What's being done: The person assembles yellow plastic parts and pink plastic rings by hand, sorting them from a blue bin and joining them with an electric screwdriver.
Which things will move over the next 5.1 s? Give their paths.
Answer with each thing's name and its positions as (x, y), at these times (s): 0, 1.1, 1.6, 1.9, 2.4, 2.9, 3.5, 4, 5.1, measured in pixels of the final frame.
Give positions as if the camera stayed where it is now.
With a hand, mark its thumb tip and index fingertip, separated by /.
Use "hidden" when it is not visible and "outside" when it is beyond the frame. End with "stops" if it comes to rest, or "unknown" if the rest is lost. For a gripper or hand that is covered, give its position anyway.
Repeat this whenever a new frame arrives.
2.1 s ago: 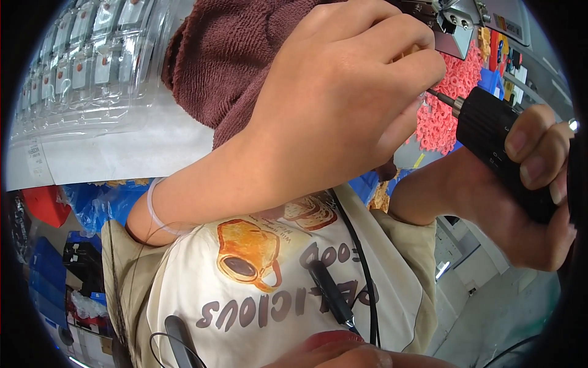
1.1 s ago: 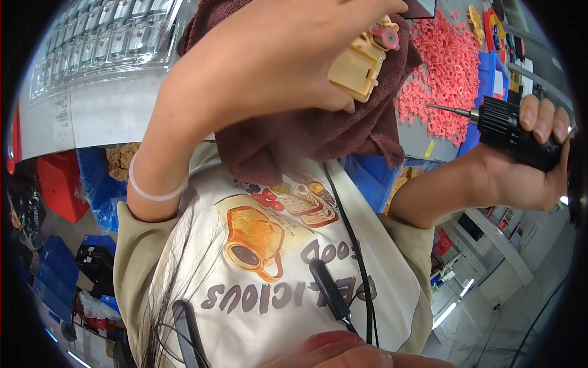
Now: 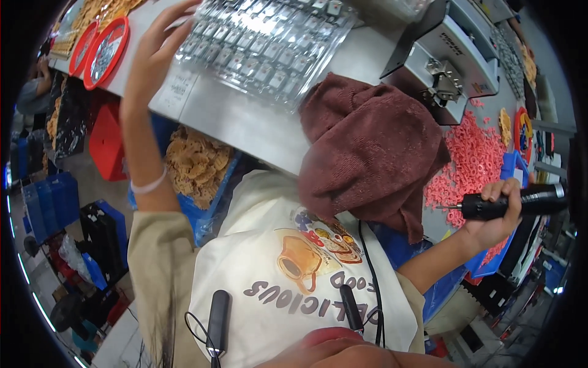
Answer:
black electric screwdriver: (510, 202) (447, 156) stops
yellow plastic housing: (504, 126) (502, 114) (446, 166) (414, 154) (419, 154) (408, 157) (400, 151) (401, 152) (407, 149)
small grey motor: hidden (210, 37) (285, 65) (309, 97) (416, 121) (418, 145) (412, 141) stops
left hand: (193, 24)/(200, 5) (200, 35)/(209, 14) (281, 61)/(287, 35) (301, 105)/(307, 63) (409, 131)/(425, 102) (410, 141)/(425, 137) (389, 186)/(425, 134) (392, 189)/(427, 124) (392, 187)/(427, 121)
right hand: (516, 192)/(527, 172) (498, 119)/(507, 116) (458, 163)/(433, 137) (401, 139)/(390, 123) (455, 148)/(464, 122) (479, 188)/(486, 173) (466, 177)/(473, 172) (474, 177)/(479, 177) (460, 182)/(467, 177)

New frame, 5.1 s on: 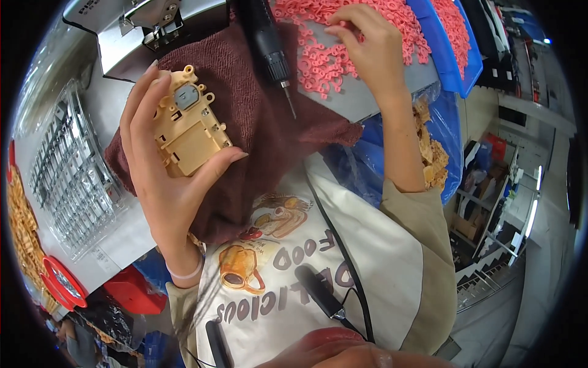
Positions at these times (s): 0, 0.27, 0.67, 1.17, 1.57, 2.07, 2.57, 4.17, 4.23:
black electric screwdriver: (264, 37) (264, 37) (264, 37) (264, 37) (264, 37) (264, 37) outside outside outside
yellow plastic housing: (187, 122) (192, 120) (195, 123) (192, 130) (200, 125) (188, 118) (208, 120) (196, 128) (196, 131)
small grey motor: (187, 96) (193, 91) (195, 92) (199, 91) (203, 91) (198, 92) (204, 97) (197, 99) (197, 99)
pink plastic ring: hidden hidden hidden (190, 103) (200, 94) (195, 94) (202, 99) (196, 101) (196, 100)
left hand: (238, 148)/(167, 75) (243, 146)/(172, 73) (239, 147)/(169, 72) (251, 143)/(169, 64) (233, 142)/(165, 74) (218, 127)/(165, 66) (200, 113)/(192, 91) (203, 113)/(184, 95) (202, 114)/(186, 95)
right hand: (335, 29)/(338, 17) (344, 35)/(338, 22) (348, 20)/outside (209, 95)/(188, 83) (215, 104)/(196, 83) (238, 49)/(237, 10) outside unknown

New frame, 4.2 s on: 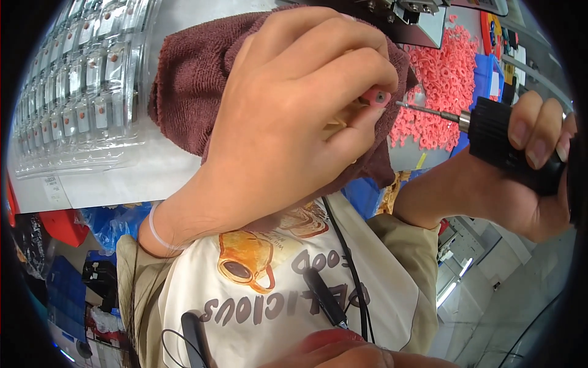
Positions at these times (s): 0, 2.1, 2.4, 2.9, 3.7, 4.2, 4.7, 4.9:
black electric screwdriver: (516, 145) (477, 151) (536, 134) (505, 31) (514, 147) (500, 142) (488, 167) (492, 167)
yellow plastic housing: (344, 118) (333, 116) (341, 119) (338, 119) (335, 119) (357, 119) (361, 104) (362, 97)
pink plastic ring: (378, 97) (367, 94) (374, 97) (385, 98) (364, 96) (384, 100) hidden hidden
left hand: (358, 106)/(381, 85) (358, 110)/(388, 93) (353, 103)/(377, 82) (354, 106)/(381, 85) (358, 106)/(375, 89) (371, 111)/(386, 86) (367, 124)/(383, 95) (368, 124)/(385, 95)
right hand: (565, 181)/(561, 149) (545, 229)/(536, 185) (569, 206)/(563, 182) (564, 113)/(551, 92) (564, 219)/(555, 186) (562, 242)/(552, 199) unknown

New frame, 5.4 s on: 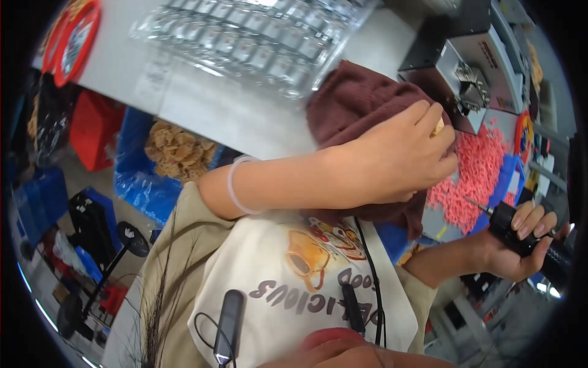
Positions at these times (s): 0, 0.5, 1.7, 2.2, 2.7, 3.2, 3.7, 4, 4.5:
black electric screwdriver: (524, 237) (511, 192) (463, 132) stops
bunch of yellow plastic housings: hidden hidden hidden (397, 257) (392, 250) (383, 253) (388, 257) (386, 263) (384, 261)
left hand: (414, 170)/(438, 150) (173, 189)/(157, 147) (364, 273)/(362, 270) (404, 263)/(409, 256) (385, 247)/(404, 231) (384, 255)/(399, 236) (398, 265)/(402, 238) (399, 269)/(404, 249) (395, 277)/(401, 259)
right hand: (542, 256)/(556, 218) (513, 180)/(525, 172) (386, 257)/(399, 262) (394, 263)/(399, 267) (392, 262)/(396, 262) (390, 262)/(388, 258) (391, 261)/(386, 255) (394, 271)/(391, 262) (394, 268)/(385, 260)

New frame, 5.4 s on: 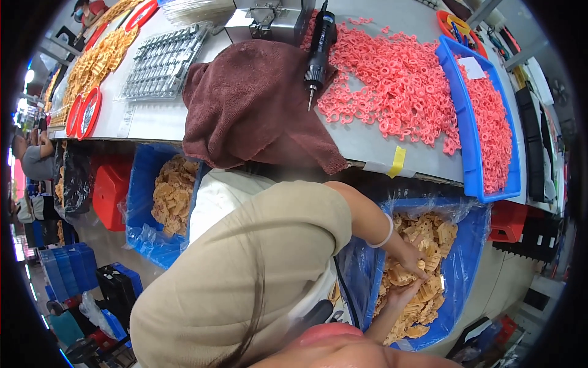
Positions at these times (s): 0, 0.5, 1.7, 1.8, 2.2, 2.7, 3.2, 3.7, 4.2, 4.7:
bunch of yellow plastic housings: (411, 274) (412, 279) (398, 1) (398, 16) (389, 22) (408, 29) stops
yellow plastic housing: hidden hidden hidden outside outside outside outside outside outside (351, 3)
left hand: (423, 279)/(423, 258) (425, 296)/(427, 284) (433, 0)/outside (421, 2)/outside outside outside (117, 21)/(135, 9) (98, 73)/(110, 67) (114, 69)/(125, 65) (157, 113)/(173, 94)
right hand: (426, 277)/(417, 268) (434, 294)/(432, 278) (442, 5)/outside (429, 4)/outside outside outside outside outside outside (355, 7)/(350, 1)

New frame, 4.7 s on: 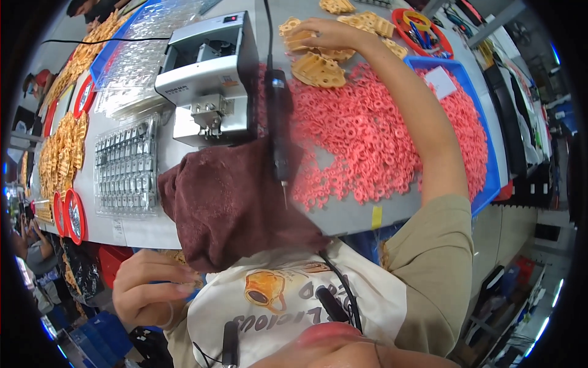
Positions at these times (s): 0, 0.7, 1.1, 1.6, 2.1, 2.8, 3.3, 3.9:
yellow plastic housing: (336, 6) (327, 11) (344, 31) hidden hidden hidden hidden hidden
bunch of yellow plastic housings: hidden hidden hidden hidden (403, 291) (393, 289) (392, 290) (395, 304)
left hand: (182, 298)/(186, 288) (267, 270)/(293, 256) (336, 301)/(359, 299) (399, 273)/(414, 257) (389, 267)/(406, 253) (374, 279)/(401, 270) (376, 265)/(395, 264) (377, 275)/(396, 280)
right hand: (301, 43)/(294, 34) (317, 22)/(321, 11) (371, 68)/(367, 43) (419, 292)/(429, 293) (403, 301)/(417, 288) (404, 301)/(415, 277) (397, 308)/(407, 278) (394, 321)/(404, 302)

